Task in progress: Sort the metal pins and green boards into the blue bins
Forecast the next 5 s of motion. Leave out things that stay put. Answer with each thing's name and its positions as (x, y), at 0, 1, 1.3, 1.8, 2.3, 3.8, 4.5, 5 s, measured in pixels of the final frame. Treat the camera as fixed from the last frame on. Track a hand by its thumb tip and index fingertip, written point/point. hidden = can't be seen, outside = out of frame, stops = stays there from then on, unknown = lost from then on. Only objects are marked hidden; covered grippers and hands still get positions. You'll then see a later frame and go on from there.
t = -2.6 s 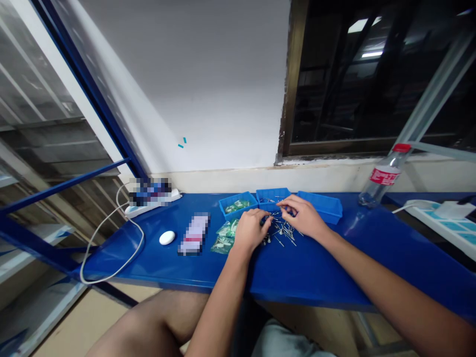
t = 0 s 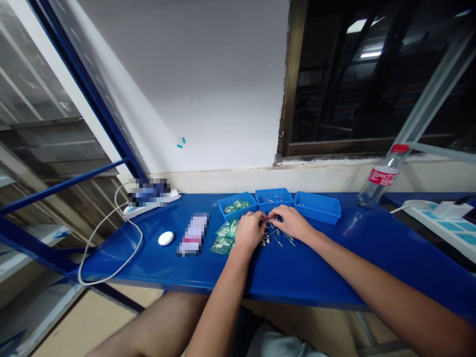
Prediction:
thin metal pin: (267, 217) (267, 213) (267, 210) (267, 213) (269, 213) (269, 214) (276, 210) hidden
left hand: (263, 223)/(268, 220) (265, 216)/(269, 211) (268, 216)/(269, 207) (269, 217)/(272, 216) (268, 219)/(271, 215) (269, 220)/(271, 216) (273, 222)/(274, 219) (279, 234)/(277, 229)
right hand: (271, 221)/(268, 221) (270, 216)/(268, 216) (273, 216)/(266, 212) (275, 216)/(269, 214) (273, 215)/(270, 213) (273, 215)/(272, 213) (281, 212)/(275, 209) (298, 203)/(302, 208)

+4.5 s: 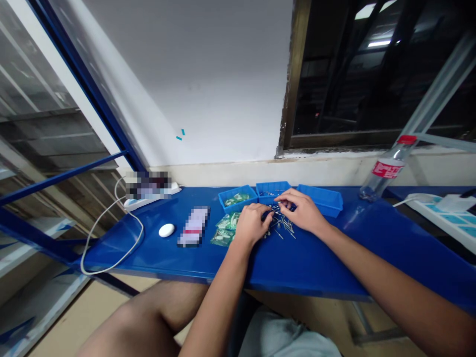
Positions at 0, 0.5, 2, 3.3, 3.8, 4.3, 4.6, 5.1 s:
left hand: (273, 214)/(274, 211) (279, 226)/(277, 222) (270, 211)/(272, 202) (271, 214)/(274, 209) (270, 212)/(273, 208) (269, 215)/(274, 205) (276, 216)/(275, 208) (276, 223)/(277, 219)
right hand: (282, 204)/(275, 202) (299, 196)/(302, 201) (276, 212)/(271, 209) (276, 213)/(271, 210) (274, 211)/(272, 210) (274, 213)/(272, 208) (280, 207)/(274, 206) (302, 195)/(303, 199)

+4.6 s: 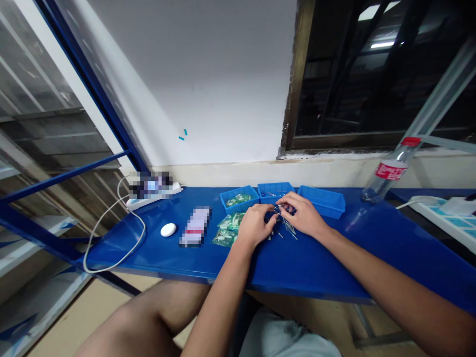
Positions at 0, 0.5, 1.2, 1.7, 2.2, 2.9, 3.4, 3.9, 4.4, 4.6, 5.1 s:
thin metal pin: hidden hidden hidden (272, 208) (273, 208) (271, 209) (274, 208) (275, 210) (280, 199) (281, 198) hidden
left hand: (278, 217)/(277, 209) (277, 224)/(279, 220) (272, 219)/(277, 217) (268, 212)/(275, 206) (270, 211)/(276, 205) (269, 213)/(271, 211) (273, 210)/(270, 206) (276, 209)/(278, 208) (274, 215)/(275, 213) (276, 219)/(274, 213) (269, 216)/(274, 214)
right hand: (282, 208)/(276, 206) (304, 196)/(305, 200) (283, 206)/(281, 209) (276, 211)/(273, 212) (276, 210)/(275, 210) (275, 211)/(273, 210) (279, 208)/(277, 211) (275, 212)/(274, 212) (280, 198)/(279, 202) (280, 195)/(281, 200) (275, 204)/(279, 210)

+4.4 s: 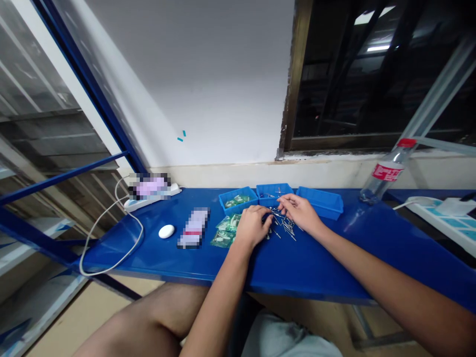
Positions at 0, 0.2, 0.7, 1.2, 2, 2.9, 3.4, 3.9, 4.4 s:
left hand: (273, 216)/(274, 214) (275, 220)/(273, 214) (268, 217)/(273, 215) (271, 203)/(275, 195) (271, 211)/(282, 200) (273, 212)/(275, 208) (276, 209)/(277, 209) (274, 213)/(276, 209) (279, 213)/(278, 205)
right hand: (279, 199)/(278, 203) (279, 196)/(280, 201) (274, 205)/(278, 211) (279, 203)/(273, 198) (276, 211)/(279, 207) (278, 209)/(277, 206) (281, 211)/(276, 210) (278, 210)/(277, 208) (286, 204)/(280, 201)

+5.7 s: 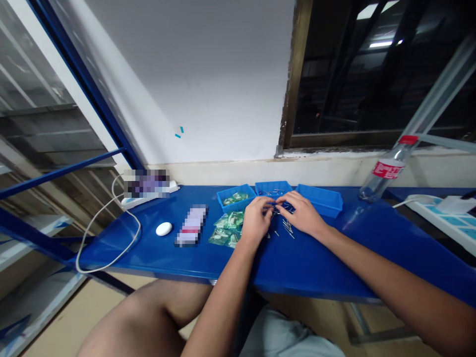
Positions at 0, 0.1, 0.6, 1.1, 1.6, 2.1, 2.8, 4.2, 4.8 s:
right hand: (279, 206)/(275, 206) (277, 208)/(274, 206) (277, 209)/(274, 204) (279, 208)/(275, 207) (275, 210)/(274, 206) (277, 210)/(274, 208) (274, 210)/(276, 205) (296, 194)/(299, 198) (276, 208)/(276, 204)

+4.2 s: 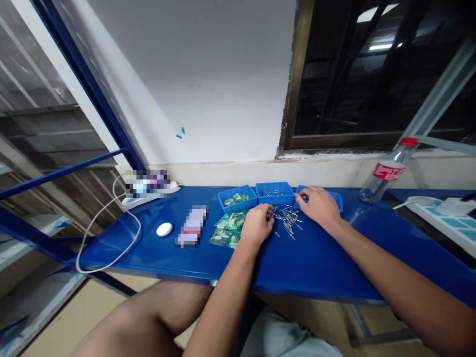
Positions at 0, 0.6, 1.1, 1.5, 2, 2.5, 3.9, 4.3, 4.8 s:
left hand: (269, 219)/(276, 211) (273, 205)/(272, 202) (276, 204)/(273, 199) (280, 206)/(279, 202) (272, 209)/(270, 192) (276, 208)/(273, 193) (268, 217)/(274, 212) (271, 212)/(274, 207) (274, 205)/(273, 198)
right hand: (297, 195)/(299, 199) (277, 209)/(277, 205) (279, 216)/(275, 204) (281, 207)/(279, 205) (276, 208)/(275, 209) (281, 206)/(280, 213) (278, 205)/(281, 215) (277, 210)/(275, 209) (280, 209)/(275, 202)

